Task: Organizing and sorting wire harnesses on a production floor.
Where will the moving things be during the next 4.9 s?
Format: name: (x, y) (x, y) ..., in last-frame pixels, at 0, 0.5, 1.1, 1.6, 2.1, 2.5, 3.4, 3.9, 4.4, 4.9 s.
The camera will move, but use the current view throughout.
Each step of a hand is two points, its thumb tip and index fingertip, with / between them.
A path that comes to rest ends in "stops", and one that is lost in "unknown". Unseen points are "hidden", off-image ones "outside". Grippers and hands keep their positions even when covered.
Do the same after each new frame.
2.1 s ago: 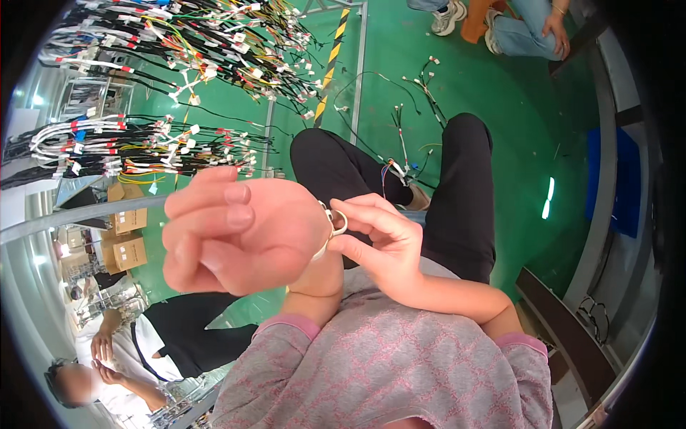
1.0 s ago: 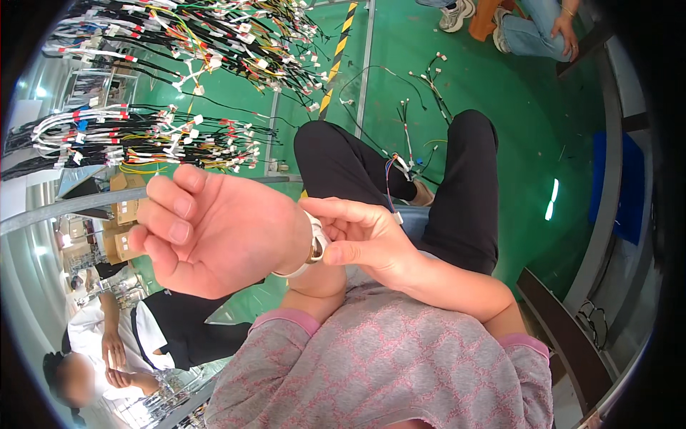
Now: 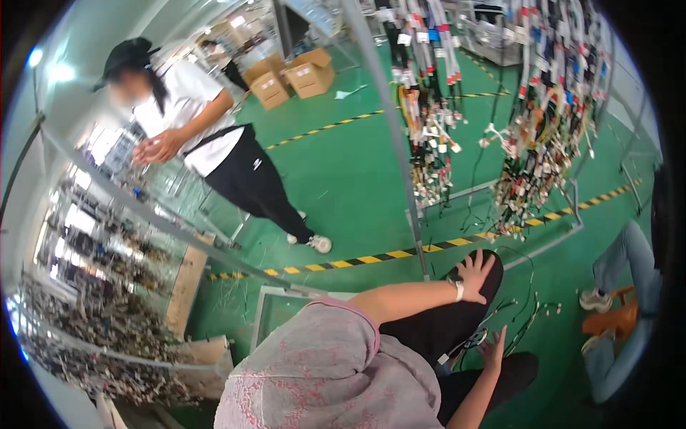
branched wire harness with white connectors: (478, 339) (488, 340) (495, 341) (496, 341) (488, 348) (484, 347) (478, 334) (480, 341) stops
left hand: (485, 297)/(494, 253) (493, 312)/(509, 273) (496, 318)/(515, 279) (496, 315)/(513, 275) (491, 307)/(506, 267) (461, 263)/(456, 237) (465, 301)/(469, 293) (454, 353)/(453, 351) (455, 343)/(452, 340) (455, 343)/(452, 340)
right hand: (505, 326)/(496, 325) (506, 324)/(494, 327) (510, 324)/(498, 329) (512, 323)/(501, 331) (512, 328)/(503, 334) (512, 335)/(503, 341) (461, 345)/(459, 350) (451, 355)/(449, 358) stops

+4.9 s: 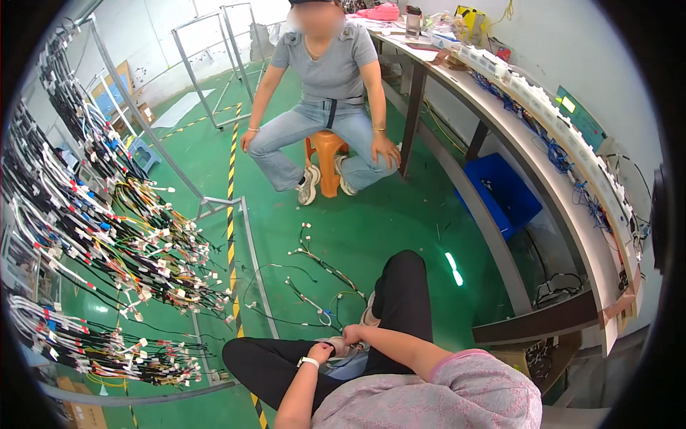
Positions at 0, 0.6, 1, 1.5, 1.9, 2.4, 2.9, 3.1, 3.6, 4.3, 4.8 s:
left hand: (334, 346)/(333, 348) (348, 336)/(345, 337) (353, 333)/(348, 334) (348, 335)/(344, 335) (344, 337)/(341, 339) (276, 352)/(271, 346) unknown
right hand: (348, 345)/(351, 342) (344, 312)/(343, 312) (332, 309)/(332, 310) (318, 308)/(318, 308) (323, 309)/(324, 308) (318, 308)/(319, 310) (311, 307)/(316, 309) (309, 308)/(312, 310) (317, 311)/(321, 311) (318, 318)/(327, 315) (319, 321)/(325, 319)

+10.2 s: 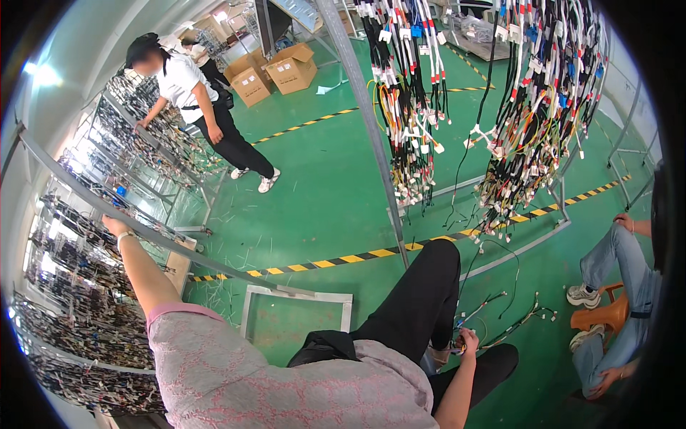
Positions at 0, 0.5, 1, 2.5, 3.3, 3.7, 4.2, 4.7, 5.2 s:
left hand: (106, 211)/(115, 208) (125, 230)/(127, 233) (310, 254)/(309, 251) (443, 346)/(455, 337) (442, 343)/(436, 334) (443, 346)/(441, 341) stops
right hand: (463, 329)/(462, 329) (458, 326)/(457, 326) (458, 333)/(456, 333) (450, 345)/(454, 337) (443, 345)/(444, 346) (445, 352)/(446, 354) (446, 353)/(448, 356) (448, 359)/(450, 362) (449, 362)/(450, 365)

